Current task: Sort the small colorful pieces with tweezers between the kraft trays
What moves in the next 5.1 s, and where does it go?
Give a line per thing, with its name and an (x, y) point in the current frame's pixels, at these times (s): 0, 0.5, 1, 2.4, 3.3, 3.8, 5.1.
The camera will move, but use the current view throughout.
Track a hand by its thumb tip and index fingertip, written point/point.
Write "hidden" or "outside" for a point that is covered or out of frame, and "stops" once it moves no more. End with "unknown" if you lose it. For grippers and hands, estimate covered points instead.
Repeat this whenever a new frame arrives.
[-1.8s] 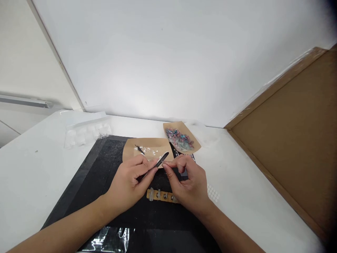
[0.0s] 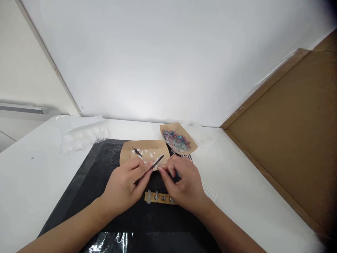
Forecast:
black curved nail file: (151, 168) (133, 149) (141, 153) (129, 157) stops
clear artificial nail tip: (157, 167) (161, 160) (159, 161) (153, 169) (157, 173) (159, 175) (157, 169)
left hand: (149, 171)/(156, 163) (131, 152)/(138, 147) (135, 156)/(145, 150) (147, 171)/(156, 170) (154, 175)/(160, 174) (156, 175)/(161, 177) (155, 172)/(155, 173)
right hand: (163, 167)/(175, 177) (166, 159)/(166, 159) (165, 160)/(164, 162) (159, 170)/(160, 172) (158, 177)/(164, 186) (157, 175)/(165, 180) (155, 178)/(155, 166)

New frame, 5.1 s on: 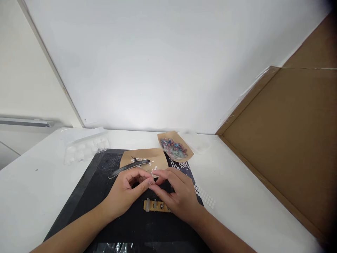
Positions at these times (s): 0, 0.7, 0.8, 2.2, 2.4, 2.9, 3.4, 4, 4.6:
clear artificial nail tip: (154, 176) (156, 185) (158, 188) (162, 204) (162, 205) (163, 204) (163, 204) hidden hidden
left hand: (153, 179)/(153, 181) (153, 180)/(154, 187) (151, 179)/(153, 187) (156, 208)/(150, 212) (157, 211)/(150, 214) (157, 209)/(155, 209) (157, 208)/(160, 206) (161, 212)/(165, 206) (166, 210)/(162, 210)
right hand: (153, 184)/(153, 174) (155, 188)/(157, 181) (156, 194)/(160, 186) (163, 213)/(166, 203) (164, 212)/(165, 203) (162, 216)/(167, 203) (163, 220)/(165, 200) (172, 170)/(168, 173) (173, 167)/(170, 170)

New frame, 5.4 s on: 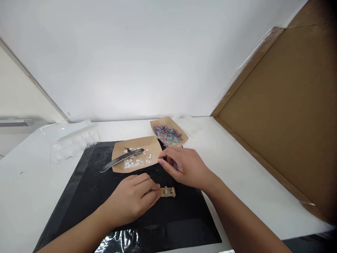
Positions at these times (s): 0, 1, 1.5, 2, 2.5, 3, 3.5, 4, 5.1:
left hand: (158, 192)/(159, 195) (158, 197)/(159, 191) (156, 193)/(159, 191) (154, 191)/(158, 189) (155, 192)/(160, 187) (155, 191)/(160, 184) (156, 195)/(163, 190) (154, 190)/(160, 185) (154, 189)/(158, 188)
right hand: (160, 160)/(161, 159) (166, 153)/(164, 155) (162, 157)/(163, 160) (162, 159)/(163, 161) (161, 162)/(162, 163) (160, 163)/(161, 164) (159, 165)/(162, 166) stops

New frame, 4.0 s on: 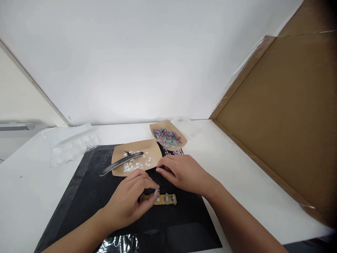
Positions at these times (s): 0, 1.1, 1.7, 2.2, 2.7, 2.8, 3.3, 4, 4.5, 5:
clear artificial nail tip: (156, 192) (157, 193) (159, 197) (160, 199) (159, 200) (159, 200) (159, 201) (159, 206) (158, 199) (159, 197)
left hand: (154, 193)/(159, 189) (153, 193)/(157, 192) (155, 197)/(159, 196) (157, 199)/(160, 199) (157, 199)/(160, 200) (158, 200)/(160, 201) (157, 204)/(159, 197) (156, 204)/(159, 199) (159, 203)/(158, 196) (157, 200)/(159, 197)

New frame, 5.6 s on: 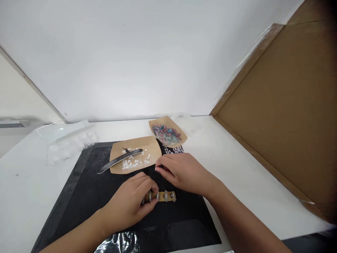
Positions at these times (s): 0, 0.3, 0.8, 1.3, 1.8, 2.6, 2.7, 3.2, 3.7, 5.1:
wooden nail tip stand: (160, 197) (160, 197) (158, 195) (152, 179) (149, 175) stops
clear artificial nail tip: (157, 197) (158, 196) (157, 195) (152, 182) (149, 177) (147, 174) (147, 173) (149, 175) hidden hidden
left hand: (154, 197)/(158, 195) (156, 199)/(157, 194) (155, 199)/(156, 192) (149, 183)/(149, 175) (147, 179)/(145, 172) (144, 177)/(139, 158) (144, 177)/(137, 157) (144, 179)/(136, 159) (143, 180)/(136, 163) (143, 179)/(137, 168)
right hand: (158, 168)/(162, 170) (158, 169)/(161, 170) (156, 170)/(160, 168) (170, 158)/(153, 161) (161, 163)/(150, 157) (154, 168)/(147, 168) (155, 167)/(148, 167) (148, 171)/(150, 168) (142, 184)/(151, 169) (144, 180)/(153, 170)

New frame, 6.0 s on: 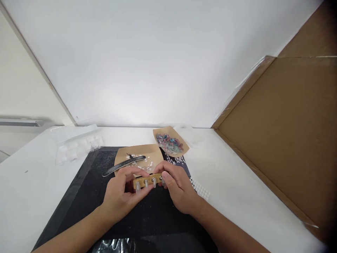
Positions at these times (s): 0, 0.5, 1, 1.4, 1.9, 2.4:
wooden nail tip stand: (151, 180) (152, 180) (151, 177) (147, 171) (146, 171) (174, 143)
clear artificial nail tip: (154, 182) (154, 182) (150, 173) (146, 163) (146, 162) (176, 137)
left hand: (148, 186)/(141, 173) (149, 185)/(140, 172) (148, 182)/(135, 167) (145, 171)/(127, 162) (141, 172)/(124, 158) (144, 178)/(140, 166)
right hand: (162, 170)/(156, 177) (167, 168)/(153, 175) (173, 166)/(155, 171) (164, 176)/(157, 166) (154, 173)/(152, 164) (180, 149)/(180, 142)

